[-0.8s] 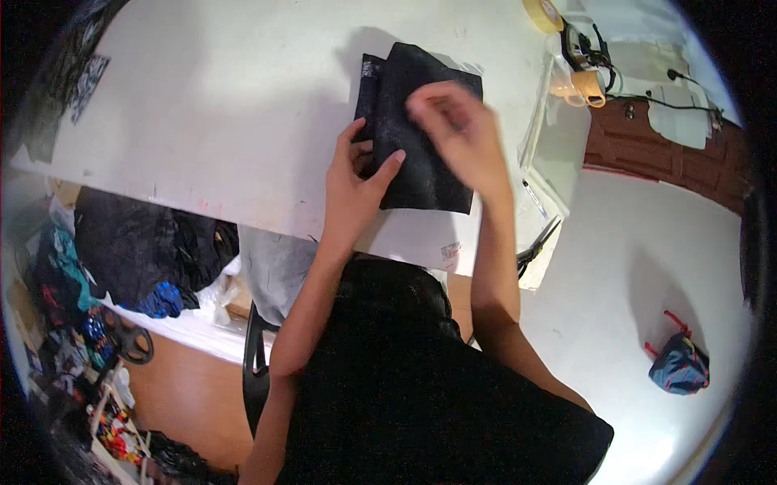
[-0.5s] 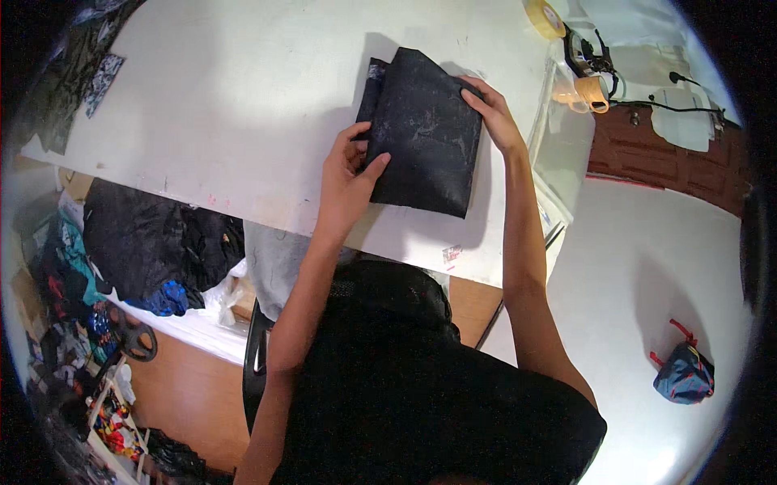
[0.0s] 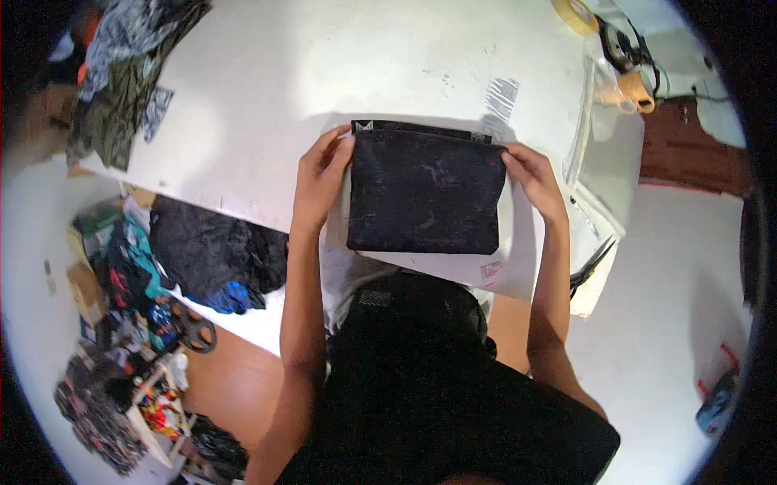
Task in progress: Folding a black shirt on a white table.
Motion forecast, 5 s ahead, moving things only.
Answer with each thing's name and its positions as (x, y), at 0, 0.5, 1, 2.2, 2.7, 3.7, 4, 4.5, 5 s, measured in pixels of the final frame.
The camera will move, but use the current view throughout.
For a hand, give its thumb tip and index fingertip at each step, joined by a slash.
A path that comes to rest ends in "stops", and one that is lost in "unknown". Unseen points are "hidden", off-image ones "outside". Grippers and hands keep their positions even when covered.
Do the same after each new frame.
folded black army shirt: (425, 189) (417, 197) (417, 184) (416, 178) (413, 139) (400, 110) (409, 101) (435, 162) (435, 162)
left hand: (353, 143)/(347, 125) (340, 151)/(355, 132) (340, 131)/(353, 124) (355, 139)/(334, 137) (327, 110)/(316, 104) (317, 152)/(314, 144) (381, 87)/(379, 60) (399, 104)/(398, 71) (419, 148)/(421, 112)
right hand: (498, 164)/(495, 160) (487, 170)/(481, 149) (479, 145)/(471, 143) (452, 122)/(452, 110) (476, 97)/(472, 88) (474, 155)/(478, 147) (457, 102)/(453, 76) (410, 103)/(419, 73) (540, 164)/(544, 153)

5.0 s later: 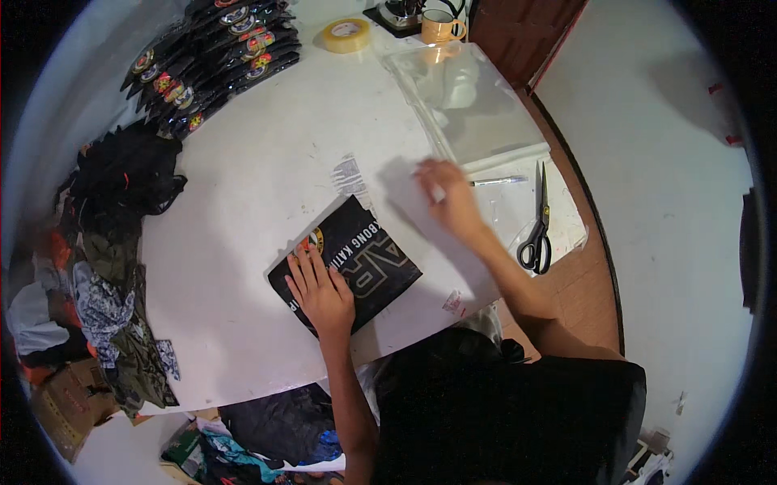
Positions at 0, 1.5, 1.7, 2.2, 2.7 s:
clear plastic bag: (461, 103) (439, 109) (366, 143) (290, 223) (255, 224)
left hand: (330, 271)/(310, 247) (331, 268)/(308, 249) (311, 245)/(315, 235) (274, 280)/(280, 278) (269, 275)/(257, 273)
right hand: (418, 190)/(414, 178) (429, 129)/(429, 120) (362, 243)/(354, 234) (360, 248)/(338, 247) (330, 223)/(319, 223)

